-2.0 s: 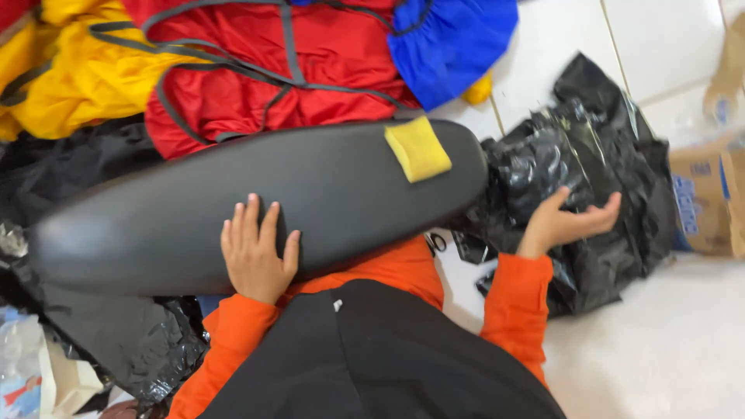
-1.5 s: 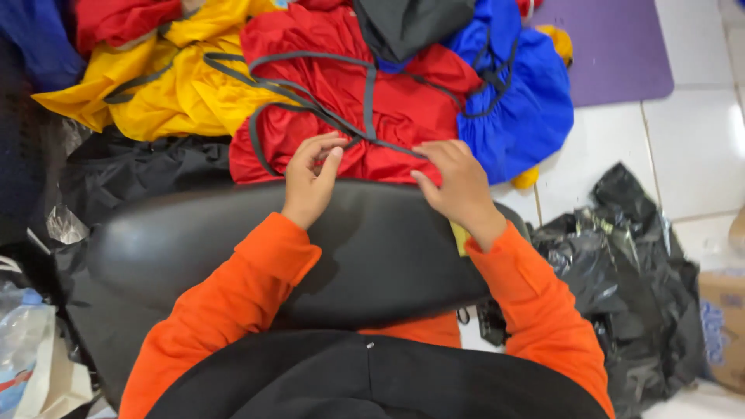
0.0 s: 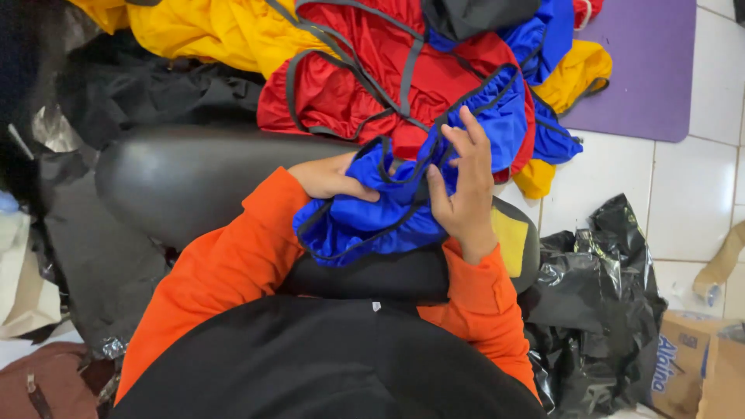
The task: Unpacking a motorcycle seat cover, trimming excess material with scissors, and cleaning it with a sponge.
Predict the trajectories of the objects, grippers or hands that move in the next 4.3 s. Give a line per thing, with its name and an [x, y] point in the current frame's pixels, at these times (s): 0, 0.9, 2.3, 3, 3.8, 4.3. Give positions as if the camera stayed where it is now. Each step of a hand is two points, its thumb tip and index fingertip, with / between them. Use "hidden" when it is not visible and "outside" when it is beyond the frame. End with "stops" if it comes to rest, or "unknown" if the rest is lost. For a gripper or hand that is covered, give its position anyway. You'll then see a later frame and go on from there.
blue seat cover with black trim: [407, 186] [413, 118] [402, 133] [395, 131] [419, 144] [431, 171]
left hand: [383, 198]/[405, 167] [404, 169]/[408, 114] [398, 160]/[370, 162] [381, 161]/[377, 180] [383, 165]/[396, 166] [408, 179]/[396, 188]
right hand: [432, 161]/[445, 126] [414, 155]/[427, 132] [432, 158]/[443, 141] [446, 181]/[426, 171] [478, 196]/[471, 190] [463, 328]/[457, 314]

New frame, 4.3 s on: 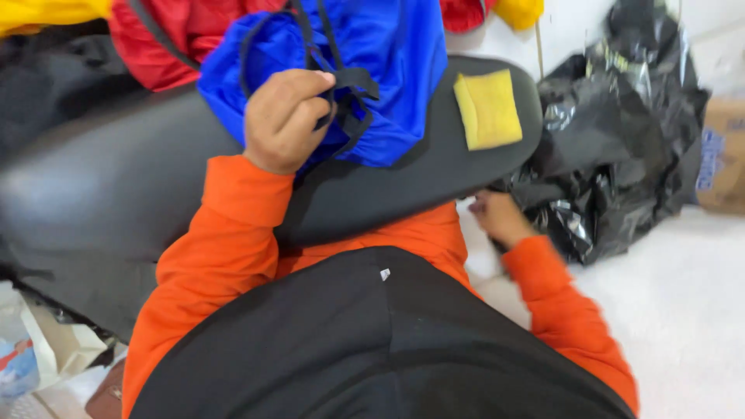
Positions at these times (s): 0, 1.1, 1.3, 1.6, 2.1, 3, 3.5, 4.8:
blue seat cover with black trim: [349, 70] [302, 54] [274, 55] [265, 23] outside [260, 11] outside outside
black-handled scissors: hidden [527, 77] [309, 34] [323, 15] [327, 20] [295, 37] [296, 53] [284, 60]
left hand: [328, 94]/[320, 111] [285, 82]/[295, 80] [272, 74]/[282, 76] [255, 49]/[269, 48] [244, 30]/outside [250, 49]/[226, 13] [250, 47]/[240, 30] [238, 38]/[251, 47]
right hand: [478, 212]/[468, 200] [474, 102]/[514, 52] [315, 46]/[280, 21] [299, 10]/[304, 3] outside [275, 69]/[288, 26] [286, 74]/[295, 44] [277, 75]/[295, 50]

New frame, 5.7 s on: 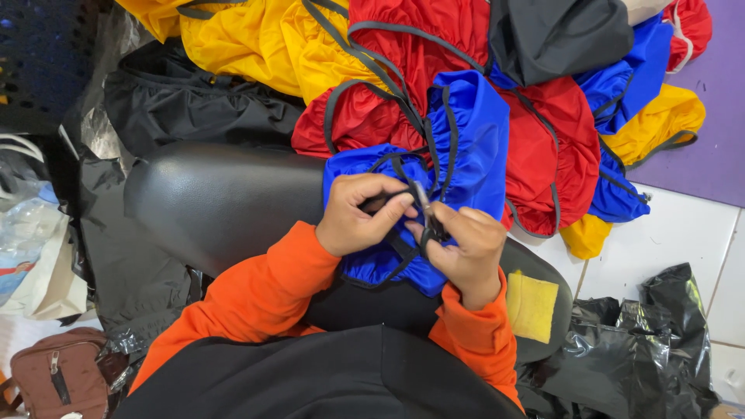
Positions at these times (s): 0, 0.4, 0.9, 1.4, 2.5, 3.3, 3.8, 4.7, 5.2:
blue seat cover with black trim: [431, 172] [426, 173] [427, 171] [430, 177] [428, 164] [428, 163] [431, 163] [424, 170] [409, 204]
black-handled scissors: [427, 216] [456, 220] [446, 217] [467, 215] [417, 215] [417, 211] [416, 211] [484, 204] [444, 253]
left hand: [413, 195]/[415, 203] [417, 207]/[424, 215] [407, 204]/[413, 205] [419, 216]/[420, 212] [400, 182]/[403, 174] [404, 179]/[406, 173] [407, 181]/[409, 173] [418, 199]/[418, 164] [397, 264]/[413, 265]
right hand: [413, 219]/[426, 212] [431, 208]/[442, 193] [421, 216]/[434, 215] [453, 203]/[462, 199] [390, 223]/[417, 211] [392, 216]/[421, 214] [394, 214]/[419, 214] [452, 190]/[472, 188] [421, 239]/[424, 240]

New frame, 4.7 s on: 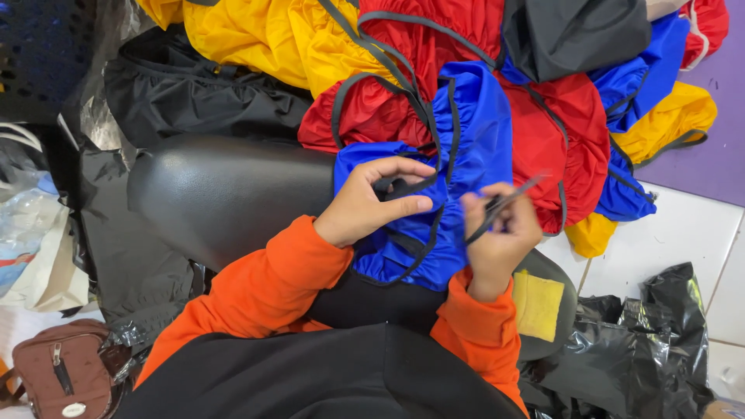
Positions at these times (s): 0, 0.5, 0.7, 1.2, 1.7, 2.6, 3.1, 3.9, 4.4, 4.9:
blue seat cover with black trim: [440, 172] [424, 207] [412, 250] outside outside outside outside outside outside [442, 252]
black-handled scissors: [498, 207] [458, 257] [444, 305] [484, 412] outside outside outside outside outside [642, 251]
left hand: [433, 201]/[433, 166] [410, 267]/[427, 269] [393, 330]/[403, 314] outside outside outside outside outside outside [423, 161]/[424, 175]
right hand: [466, 192]/[486, 191] [434, 243]/[438, 243] [411, 293]/[415, 289] [456, 393]/[463, 388] outside outside outside outside [563, 379]/[634, 415] [576, 243]/[600, 229]

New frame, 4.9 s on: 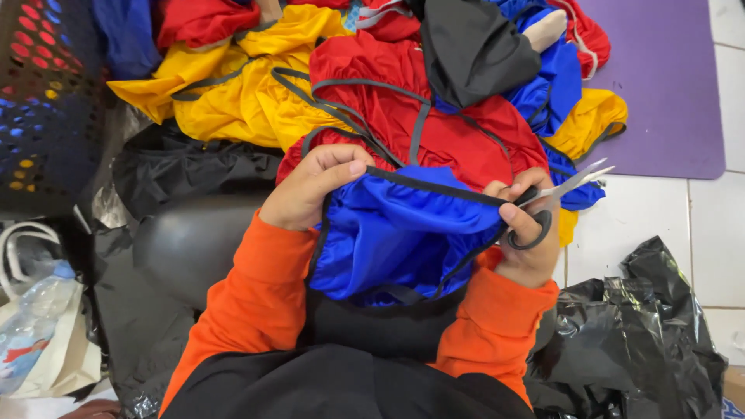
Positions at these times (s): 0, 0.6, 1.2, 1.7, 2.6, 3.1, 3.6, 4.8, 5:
blue seat cover with black trim: [402, 233] [409, 205] [394, 217] [388, 219] [406, 147] [424, 173] [404, 162] [392, 167] [393, 167]
black-handled scissors: [549, 198] [540, 182] [519, 192] [483, 193] [520, 182] [526, 190] [523, 185] [496, 182] [496, 181]
left hand: [366, 162]/[371, 174] [352, 143]/[359, 155] [330, 135]/[340, 134] [406, 194]/[410, 181] [341, 158]/[329, 158] [398, 182]/[416, 152] [432, 195]/[436, 200] [424, 214]/[437, 212] [423, 213]/[435, 213]
right hand: [502, 205]/[518, 191] [500, 193]/[524, 180] [469, 193]/[493, 183] [429, 197]/[453, 183] [491, 186]/[506, 165] [485, 191]/[502, 185] [483, 185]/[501, 178] [455, 179]/[476, 165] [455, 176]/[480, 163]

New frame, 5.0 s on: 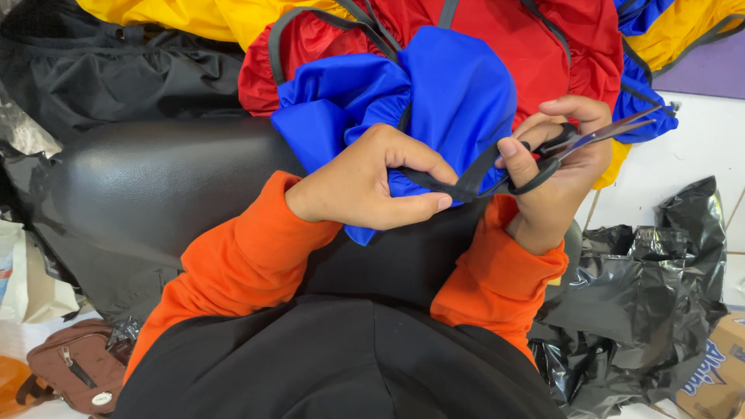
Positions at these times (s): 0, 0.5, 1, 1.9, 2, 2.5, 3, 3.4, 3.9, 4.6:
blue seat cover with black trim: [407, 111] [403, 109] [403, 106] [405, 97] [414, 101] [363, 88] [360, 91] [358, 90] [382, 93] [338, 76]
black-handled scissors: [568, 148] [575, 146] [613, 175] [614, 141] [665, 167] [598, 164] [587, 158] [600, 156] [588, 140] [524, 172]
left hand: [447, 198]/[465, 200] [443, 194]/[453, 196] [432, 160]/[419, 154] [347, 119]/[368, 108] [303, 97]/[323, 96] [450, 158]/[448, 148] [439, 168]/[450, 174] [439, 172]/[436, 170] [386, 114]/[390, 113] [464, 164]/[481, 137]
right hand: [503, 132]/[548, 112] [510, 144]/[560, 112] [558, 178]/[572, 143] [565, 135]/[617, 117] [598, 132]/[648, 144] [545, 173]/[555, 180] [534, 161]/[541, 172] [546, 157]/[557, 167] [524, 119]/[561, 133] [461, 151]/[488, 137]

